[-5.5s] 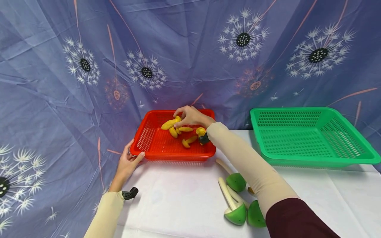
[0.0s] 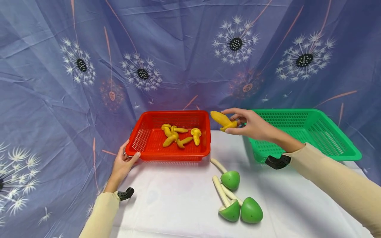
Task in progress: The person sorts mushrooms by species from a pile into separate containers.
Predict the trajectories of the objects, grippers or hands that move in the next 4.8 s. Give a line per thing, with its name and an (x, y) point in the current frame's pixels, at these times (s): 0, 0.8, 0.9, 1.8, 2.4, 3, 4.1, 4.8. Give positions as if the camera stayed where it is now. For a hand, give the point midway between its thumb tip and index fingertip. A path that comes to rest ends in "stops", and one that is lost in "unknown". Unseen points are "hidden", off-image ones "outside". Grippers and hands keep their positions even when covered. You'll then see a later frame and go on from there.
yellow toy mushroom: (224, 121) (190, 113) (188, 113) (182, 116) (182, 117) (183, 131) stops
right hand: (228, 123) (192, 113) (189, 113) (183, 116) (182, 118) (181, 117) (222, 118) (291, 134)

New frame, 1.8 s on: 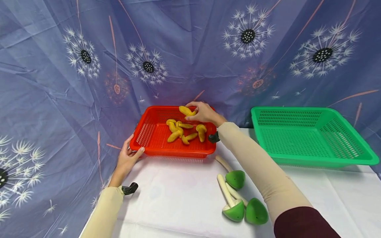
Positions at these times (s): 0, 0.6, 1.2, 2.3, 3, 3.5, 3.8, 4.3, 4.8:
yellow toy mushroom: (188, 112) (188, 113) (189, 128) stops
left hand: (141, 142) (141, 142) (141, 143) (141, 144) (141, 144) (141, 144) (141, 144) (142, 138) (223, 162)
right hand: (189, 113) (188, 114) (187, 113) (231, 116) (304, 135) (325, 152) (323, 155) (323, 158) (325, 158)

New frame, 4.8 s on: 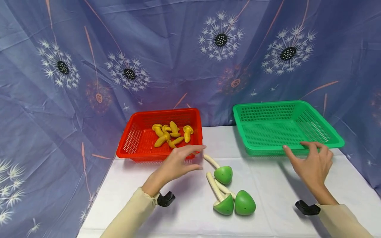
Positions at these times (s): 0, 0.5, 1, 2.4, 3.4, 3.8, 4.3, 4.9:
green-capped toy mushroom with white stem: (220, 171) (220, 171) (224, 172) (265, 129) (273, 130) stops
left hand: (207, 159) (230, 174) (231, 175) (273, 131) (284, 127) (279, 129) (242, 160) (212, 182)

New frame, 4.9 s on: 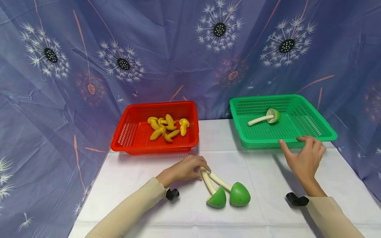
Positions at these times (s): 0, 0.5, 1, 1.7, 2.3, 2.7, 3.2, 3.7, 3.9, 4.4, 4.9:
green-capped toy mushroom with white stem: (214, 193) (223, 187) (233, 160) (269, 121) (280, 119) (271, 135) stops
green-capped toy mushroom with white stem: (235, 191) (235, 191) (235, 191) (235, 191) (235, 191) (235, 191) (235, 191) (235, 191) (235, 191) (246, 173) (247, 174)
left hand: (209, 176) (210, 183) (218, 162) (254, 125) (272, 122) (274, 122) (272, 124) (258, 155) (256, 166) (251, 175) (253, 175)

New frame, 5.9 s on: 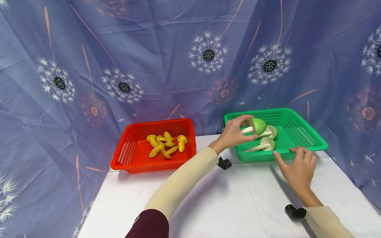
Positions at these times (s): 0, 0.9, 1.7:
green-capped toy mushroom with white stem: (253, 128) (265, 133) (263, 144)
left hand: (260, 127) (271, 132) (261, 127)

